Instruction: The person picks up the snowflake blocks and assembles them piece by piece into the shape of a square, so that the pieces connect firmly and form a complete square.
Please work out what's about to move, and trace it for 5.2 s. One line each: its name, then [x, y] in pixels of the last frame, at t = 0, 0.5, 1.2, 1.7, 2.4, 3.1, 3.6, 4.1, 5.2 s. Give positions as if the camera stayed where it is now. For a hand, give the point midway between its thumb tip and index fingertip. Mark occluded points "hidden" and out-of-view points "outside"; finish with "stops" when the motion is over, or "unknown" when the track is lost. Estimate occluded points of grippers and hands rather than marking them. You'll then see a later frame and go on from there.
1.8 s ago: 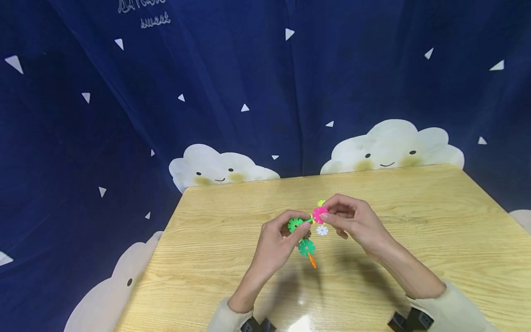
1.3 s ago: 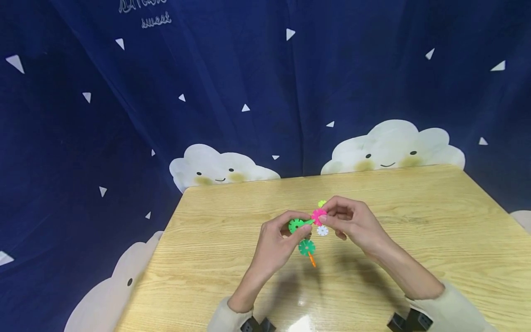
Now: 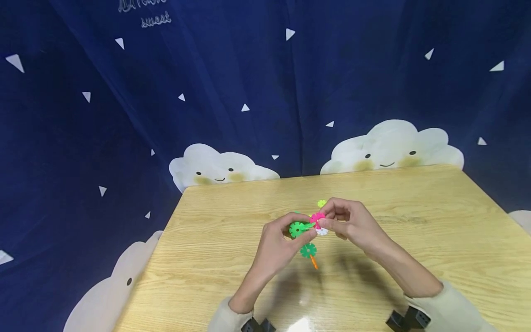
chain of green, teal and orange snowflake blocks: [307, 246] [303, 254] [296, 251] [275, 248] [264, 247] [266, 248] [271, 248] [277, 248] [296, 252]
pink snowflake block: [317, 219] [310, 224] [302, 222] [278, 220] [268, 219] [271, 220] [276, 220] [281, 220] [302, 222]
white snowflake block: [322, 231] [322, 231] [322, 231] [322, 231] [322, 231] [323, 233] [329, 231] [322, 225] [320, 215]
left hand: [317, 226] [319, 226] [308, 224] [285, 219] [274, 219] [277, 220] [281, 219] [286, 220] [308, 222]
right hand: [320, 221] [313, 222] [316, 216] [325, 204] [322, 227] [323, 232] [328, 232] [325, 224] [323, 214]

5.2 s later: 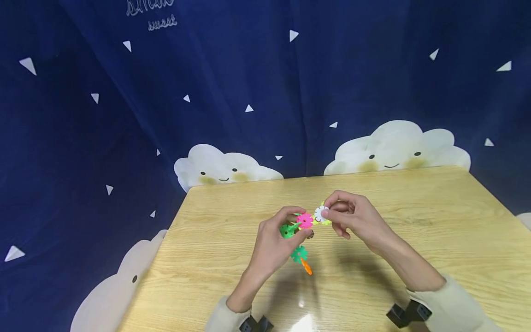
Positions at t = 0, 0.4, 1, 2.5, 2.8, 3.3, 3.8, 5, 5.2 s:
chain of green, teal and orange snowflake blocks: [299, 252] [302, 253] [303, 255] [302, 264] [305, 266] [297, 264] [288, 264] [291, 264] [293, 265]
pink snowflake block: [304, 221] [309, 222] [311, 224] [308, 236] [309, 237] [301, 237] [292, 237] [296, 237] [298, 238]
white snowflake block: [321, 214] [323, 214] [321, 216] [313, 223] [313, 223] [305, 223] [297, 224] [303, 223] [304, 223]
yellow snowflake block: [339, 209] [339, 209] [339, 209] [339, 209] [339, 209] [339, 209] [339, 209] [349, 216] [351, 217]
right hand: [326, 214] [327, 214] [324, 217] [314, 224] [316, 220] [341, 193] [347, 199] [346, 217] [349, 219]

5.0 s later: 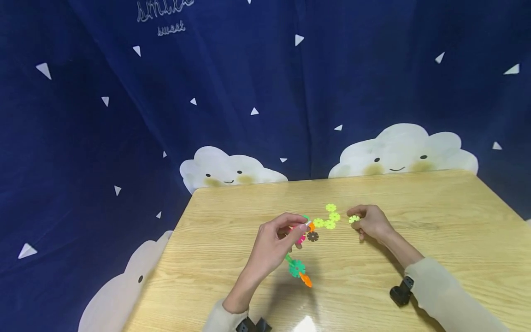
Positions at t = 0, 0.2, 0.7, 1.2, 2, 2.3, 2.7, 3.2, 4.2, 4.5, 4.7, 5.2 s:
chain of green, teal and orange snowflake blocks: [296, 266] [298, 266] [300, 266] [300, 266] [300, 266] [303, 266] [302, 267] [299, 266] [314, 275] [319, 276] [320, 276] [305, 268]
pink snowflake block: [301, 239] [303, 239] [305, 240] [307, 237] [309, 237] [310, 238] [307, 239] [302, 238] [310, 248] [316, 252] [316, 251] [301, 244]
white snowflake block: [308, 224] [309, 224] [312, 225] [314, 226] [315, 225] [317, 227] [313, 226] [309, 225] [312, 235] [313, 235] [312, 235] [304, 232]
yellow snowflake block: [353, 219] [356, 220] [351, 223] [337, 215] [326, 217] [324, 218] [321, 219] [316, 218] [310, 222] [311, 225] [312, 224] [297, 217]
right hand: [351, 220] [354, 221] [351, 220] [338, 214] [328, 212] [326, 215] [323, 218] [318, 217] [310, 218] [310, 215] [310, 213] [329, 200]

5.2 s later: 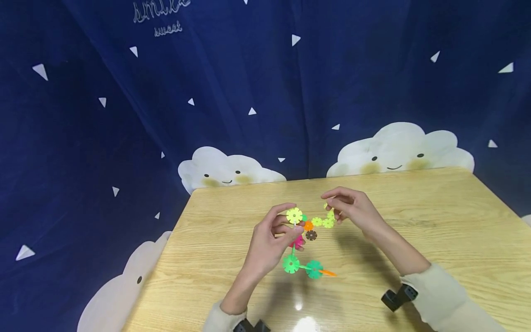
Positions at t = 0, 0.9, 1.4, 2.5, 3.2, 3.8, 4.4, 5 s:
chain of green, teal and orange snowflake blocks: [303, 267] [297, 265] [295, 262] [299, 258] [303, 257] [314, 260] [320, 262] [325, 265]
pink snowflake block: [299, 243] [290, 240] [288, 238] [288, 237] [292, 237] [303, 238] [309, 241] [310, 242]
white snowflake block: [301, 231] [286, 226] [285, 225] hidden hidden hidden hidden hidden
yellow snowflake block: [295, 216] [285, 214] [284, 213] [284, 213] [287, 212] [298, 213] [302, 214] [304, 217]
yellow snowflake block: [328, 223] [328, 223] [328, 223] [330, 226] [332, 229] [320, 215] [317, 211] [315, 215]
left hand: [302, 217] [293, 215] [292, 213] [292, 213] [296, 213] [306, 214] [310, 216] [311, 219]
right hand: [326, 199] [335, 209] [330, 217] [330, 226] [332, 228] [323, 213] [320, 212] [320, 216]

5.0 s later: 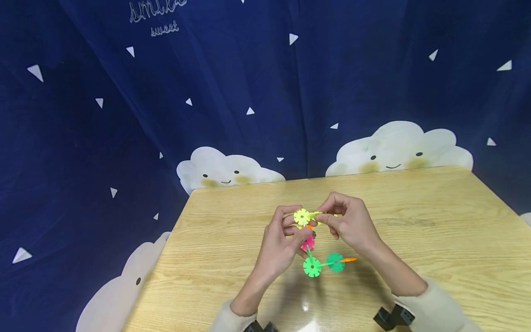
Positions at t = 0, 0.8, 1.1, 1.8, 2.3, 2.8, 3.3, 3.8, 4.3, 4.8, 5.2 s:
chain of green, teal and orange snowflake blocks: [324, 265] [327, 268] [322, 267] [324, 270] [320, 269] [307, 264] [283, 263] [259, 258] [257, 257] [259, 257] [262, 257]
pink snowflake block: [309, 243] [311, 243] [308, 241] [305, 246] [301, 246] [287, 244] [265, 243] [241, 240] [239, 239] [242, 239] [244, 238]
yellow snowflake block: [302, 217] [305, 218] [303, 216] [296, 221] [292, 221] [277, 220] [255, 220] [231, 217] [228, 216] [231, 215] [234, 215]
yellow snowflake block: [313, 215] [314, 215] [312, 214] [308, 217] [304, 218] [291, 215] [269, 216] [244, 213] [242, 212] [244, 212] [247, 211]
left hand: [309, 219] [309, 218] [307, 216] [311, 216] [307, 215] [290, 212] [268, 212] [243, 211] [240, 210] [243, 209] [246, 209]
right hand: [318, 216] [320, 217] [317, 216] [313, 219] [311, 219] [333, 196] [339, 202] [333, 210] [333, 215] [335, 221] [335, 223]

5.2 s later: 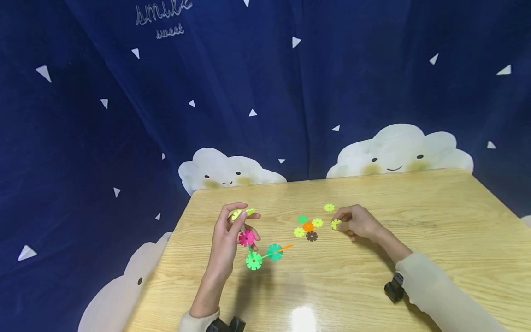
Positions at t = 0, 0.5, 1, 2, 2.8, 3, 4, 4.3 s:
chain of green, teal and orange snowflake blocks: [265, 257] [269, 257] [286, 258] [307, 258] [311, 258] [311, 258] [312, 262] [309, 267]
pink snowflake block: [247, 238] [252, 237] [269, 236] [291, 235] [297, 236] [297, 238] [299, 246] [297, 249]
yellow snowflake block: [237, 215] [242, 214] [261, 211] [285, 211] [289, 212] [289, 213] [287, 222] [286, 225]
yellow snowflake block: [250, 211] [255, 211] [275, 210] [299, 208] [301, 210] [301, 211] [296, 218] [295, 220]
yellow snowflake block: [336, 224] [322, 221] [310, 216] [313, 204] [312, 208] [312, 208] [305, 213] [304, 216]
left hand: [249, 209] [255, 209] [274, 207] [298, 205] [303, 208] [303, 209] [308, 215] [310, 217]
right hand: [337, 224] [324, 221] [311, 216] [317, 202] [319, 207] [318, 209] [311, 211] [309, 211]

